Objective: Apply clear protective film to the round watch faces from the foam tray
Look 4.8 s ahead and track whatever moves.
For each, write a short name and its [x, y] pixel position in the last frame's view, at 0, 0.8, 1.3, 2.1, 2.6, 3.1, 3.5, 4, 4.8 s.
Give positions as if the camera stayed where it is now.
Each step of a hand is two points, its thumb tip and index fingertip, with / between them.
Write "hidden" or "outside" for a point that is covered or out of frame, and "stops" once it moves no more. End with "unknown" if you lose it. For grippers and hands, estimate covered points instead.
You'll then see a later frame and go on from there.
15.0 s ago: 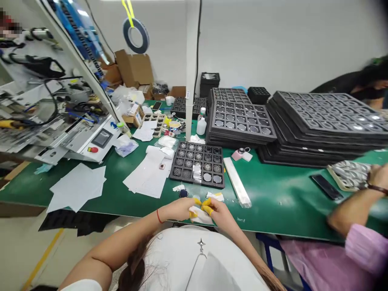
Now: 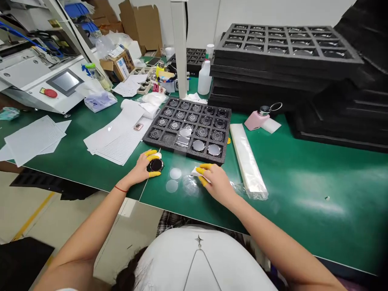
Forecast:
round black watch face: [156, 165] [213, 150] [224, 166] [219, 168] [220, 170] [217, 169] [218, 167] [217, 169] [214, 161]
small white cleaning wipe: [197, 171] [264, 108] [232, 154] [218, 171] [232, 159] [219, 173] [232, 162] [225, 162] [221, 168]
left hand: [160, 172]/[160, 158] [219, 161]/[215, 144] [228, 176]/[227, 158] [221, 182]/[224, 163] [223, 181]/[224, 162] [222, 182]/[223, 163] [221, 178]/[221, 159] [221, 180]/[222, 161] [218, 172]/[215, 152]
right hand: [200, 176]/[196, 175] [270, 110]/[264, 110] [237, 159]/[231, 158] [223, 177]/[218, 179] [233, 165]/[232, 166] [225, 177]/[220, 180] [233, 167]/[232, 170] [227, 168]/[225, 171] [223, 174]/[220, 174]

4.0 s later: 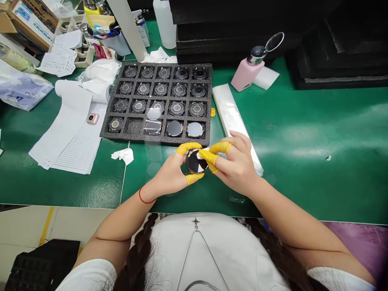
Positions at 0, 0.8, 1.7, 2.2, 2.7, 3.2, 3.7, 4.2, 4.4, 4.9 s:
round black watch face: [196, 161] [190, 151] [190, 151] [196, 157] [190, 150] [193, 155] [184, 146] [185, 152] [184, 152] [181, 149]
small white cleaning wipe: [201, 155] [195, 167] [191, 165] [203, 148] [196, 166] [198, 159] [222, 125] [249, 56] [251, 56] [182, 140]
left hand: [203, 173]/[201, 148] [198, 164]/[189, 137] [195, 162]/[188, 138] [200, 166]/[198, 145] [196, 161]/[189, 138] [201, 167]/[194, 141] [194, 156]/[185, 134] [193, 166]/[186, 140] [192, 169]/[186, 141] [193, 163]/[183, 136]
right hand: [208, 158]/[207, 162] [203, 169]/[198, 170] [201, 171]/[196, 174] [210, 155]/[209, 162] [206, 165]/[202, 169] [207, 163]/[201, 164] [230, 124]/[222, 119] [252, 54]/[247, 58] [251, 54]/[248, 61] [197, 143]/[189, 144]

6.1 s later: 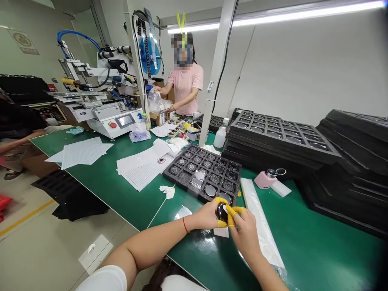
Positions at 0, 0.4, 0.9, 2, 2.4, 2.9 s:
long white plastic-wrapped pack: [261, 224] [261, 224] [261, 224] [261, 224] [261, 224] [249, 209]
left hand: [228, 228]/[227, 204] [228, 228]/[228, 205] [228, 232]/[230, 213] [226, 224]/[227, 203] [226, 228]/[229, 207] [227, 226]/[222, 204]
right hand: [233, 219]/[229, 217] [234, 221]/[229, 218] [235, 222]/[230, 218] [229, 221]/[223, 216] [230, 220]/[223, 213] [275, 246]/[274, 233]

